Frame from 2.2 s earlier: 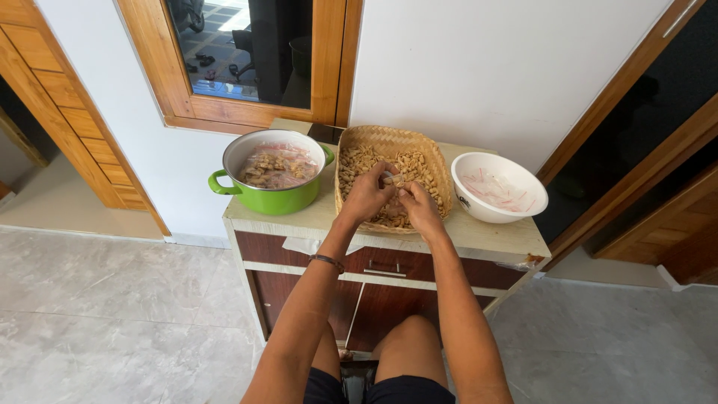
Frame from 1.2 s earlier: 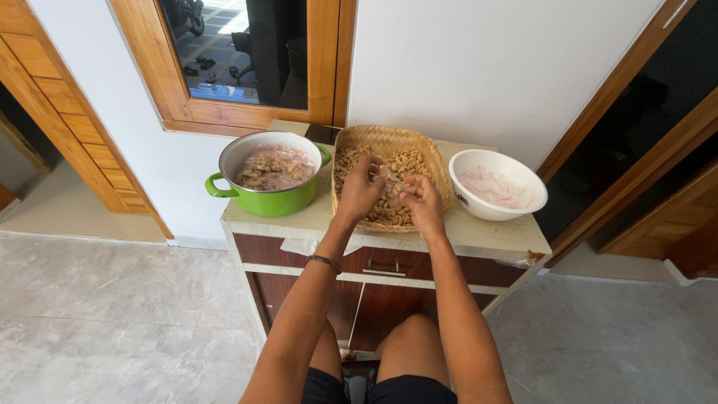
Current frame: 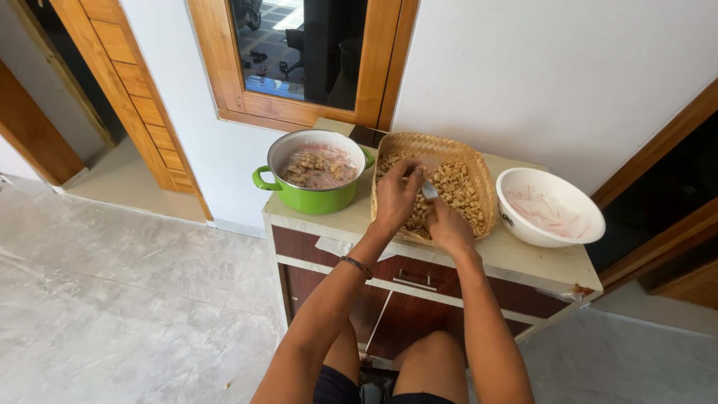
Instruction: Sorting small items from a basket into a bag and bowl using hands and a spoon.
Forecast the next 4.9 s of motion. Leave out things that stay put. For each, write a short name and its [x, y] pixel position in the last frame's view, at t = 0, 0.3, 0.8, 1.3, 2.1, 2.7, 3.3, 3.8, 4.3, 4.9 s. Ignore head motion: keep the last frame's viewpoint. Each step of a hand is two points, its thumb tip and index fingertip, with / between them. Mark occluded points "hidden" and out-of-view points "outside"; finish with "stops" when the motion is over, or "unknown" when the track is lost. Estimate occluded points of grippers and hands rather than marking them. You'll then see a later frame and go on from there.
small clear zip bag: [416, 175] [383, 146] [341, 166] [334, 166] hidden hidden hidden hidden hidden hidden
small clear zip bag: hidden hidden hidden hidden [534, 204] [529, 188] [400, 175] [414, 185] [423, 181] [411, 189]
left hand: [416, 169]/[419, 161] [380, 146]/[384, 137] [338, 168]/[338, 155] [349, 178]/[346, 175] [531, 212]/[533, 206] [532, 195]/[531, 192] [393, 184]/[402, 165] [408, 190]/[419, 167] [407, 180]/[411, 162] [407, 183]/[412, 168]
right hand: [431, 212]/[430, 200] [423, 214]/[419, 208] [423, 216]/[417, 212] [420, 215]/[415, 214] [419, 217]/[421, 217] [416, 230]/[424, 228] [398, 214]/[402, 213] [428, 186]/[426, 184] [442, 184]/[441, 183] [424, 190]/[423, 185]

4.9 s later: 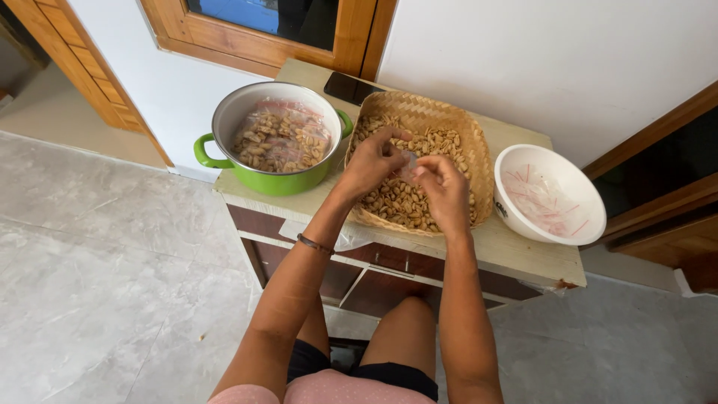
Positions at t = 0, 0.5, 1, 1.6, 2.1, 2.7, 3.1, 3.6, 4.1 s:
metal spoon: [424, 176] [417, 164] [418, 165] [416, 162] [417, 166] [418, 166] [420, 171] [421, 169] hidden
small clear zip bag: [406, 166] [409, 174] [414, 177] [414, 182] [412, 183] [411, 184] [414, 186] [416, 177] [419, 171]
left hand: [402, 159]/[408, 141] [409, 169]/[420, 151] [410, 176]/[425, 155] [415, 171]/[425, 158] [412, 175]/[423, 160] [415, 179]/[429, 162] [410, 182]/[426, 162] [422, 191]/[435, 158] [426, 183]/[432, 157]
right hand: [421, 169]/[420, 162] [421, 170]/[420, 168] [426, 170]/[425, 168] [420, 175]/[421, 171] [418, 179]/[418, 173] [419, 178]/[417, 171] [421, 186]/[425, 174] [430, 186]/[418, 180] [435, 175]/[422, 177]

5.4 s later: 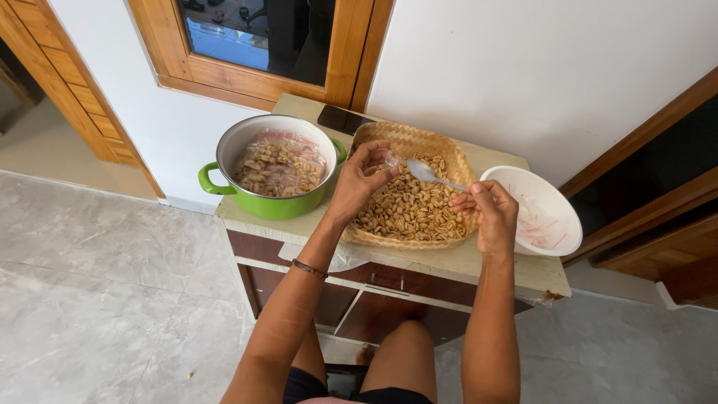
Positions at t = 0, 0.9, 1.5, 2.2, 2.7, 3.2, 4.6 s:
metal spoon: [438, 180] [423, 190] [455, 171] [450, 153] [441, 187] [411, 216] [411, 216]
small clear zip bag: [384, 163] [387, 163] [397, 176] [405, 179] [398, 183] [401, 192] [395, 199]
left hand: [399, 171]/[388, 143] [402, 173]/[391, 143] [410, 192]/[406, 155] [413, 202]/[412, 164] [409, 198]/[406, 160] [409, 190]/[413, 164] [400, 195]/[404, 192]
right hand: [475, 184]/[470, 189] [467, 188]/[454, 185] [517, 142]/[501, 149] [490, 103]/[475, 120] [493, 169]/[479, 173] [425, 196]/[418, 179] [410, 190]/[409, 187]

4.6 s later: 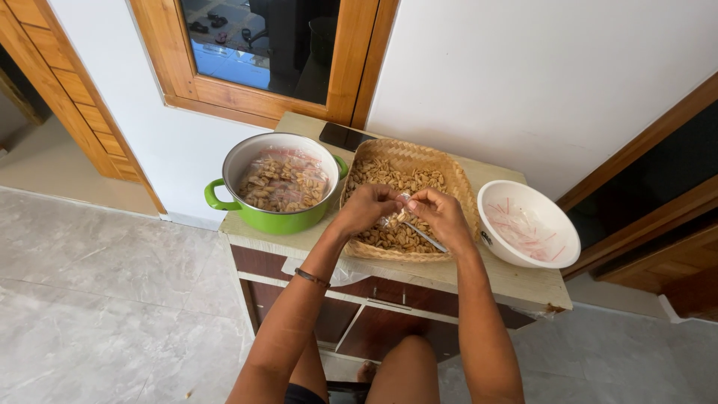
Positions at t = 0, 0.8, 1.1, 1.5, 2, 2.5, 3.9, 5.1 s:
metal spoon: [416, 230] [416, 230] [416, 230] [416, 230] [397, 215] [396, 214] [390, 217] [410, 237]
small clear zip bag: [395, 212] [399, 212] [398, 214] [363, 166] [293, 168] [295, 172] hidden hidden
small clear zip bag: hidden hidden hidden hidden hidden hidden [497, 219] [438, 180]
left hand: [400, 208]/[404, 205] [403, 203]/[406, 200] [402, 200]/[406, 198] [364, 156]/[367, 151] [282, 165]/[287, 152] [316, 189]/[299, 161] [485, 226]/[491, 225] [429, 193]/[429, 192]
right hand: [410, 203]/[409, 200] [403, 205]/[405, 200] [406, 205]/[408, 201] [409, 200]/[409, 196] [401, 228]/[402, 221] [410, 227]/[402, 222] [399, 234]/[403, 218] [437, 198]/[438, 198]

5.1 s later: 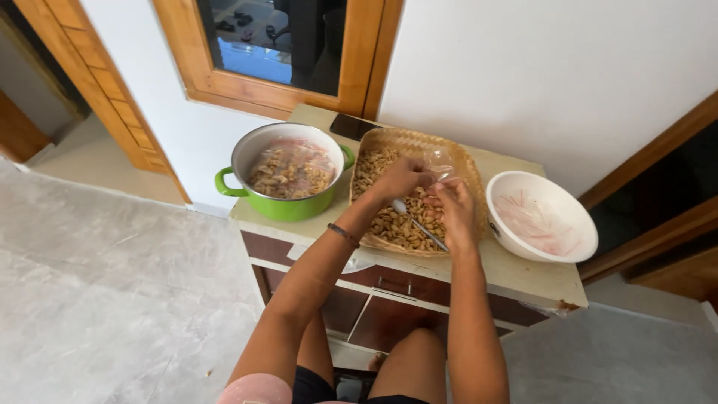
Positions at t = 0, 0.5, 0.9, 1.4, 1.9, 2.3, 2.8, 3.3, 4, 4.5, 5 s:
small clear zip bag: [440, 166] [413, 182] [410, 181] [402, 188] [407, 195] [401, 196] [405, 188] [399, 196] [397, 199] [399, 202] [400, 194]
left hand: [431, 179]/[431, 179] [403, 172]/[407, 159] [392, 173]/[395, 161] [393, 181]/[396, 164] [394, 192]/[401, 173] [396, 185]/[401, 169] [388, 178]/[387, 162] [403, 187]/[401, 187] [405, 190]/[406, 190] [402, 189]/[401, 191] [415, 210]/[418, 184]
right hand: [438, 184]/[440, 184] [423, 192]/[424, 193] [426, 191]/[428, 191] [407, 180]/[406, 178] [409, 180]/[408, 179] [401, 182]/[407, 174] [415, 186]/[425, 169] [407, 191]/[405, 180] [400, 194]/[410, 175] [412, 199]/[405, 195] [413, 196]/[404, 191]

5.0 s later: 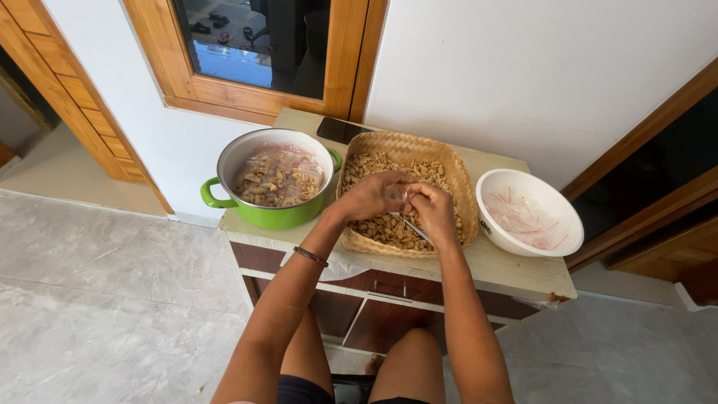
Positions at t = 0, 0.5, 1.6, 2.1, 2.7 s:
metal spoon: [408, 223] [399, 214] [440, 179] [420, 172] [421, 171]
small clear zip bag: [396, 194] [377, 159] [385, 170] [393, 178] [394, 183]
left hand: [411, 210]/[414, 184] [395, 169]/[383, 144] [402, 186]/[393, 151] [405, 196]/[403, 161] [403, 200]/[402, 161]
right hand: [409, 196]/[400, 191] [405, 226]/[410, 225] [454, 183]/[447, 180] [440, 172]/[436, 170] [445, 166]/[441, 166]

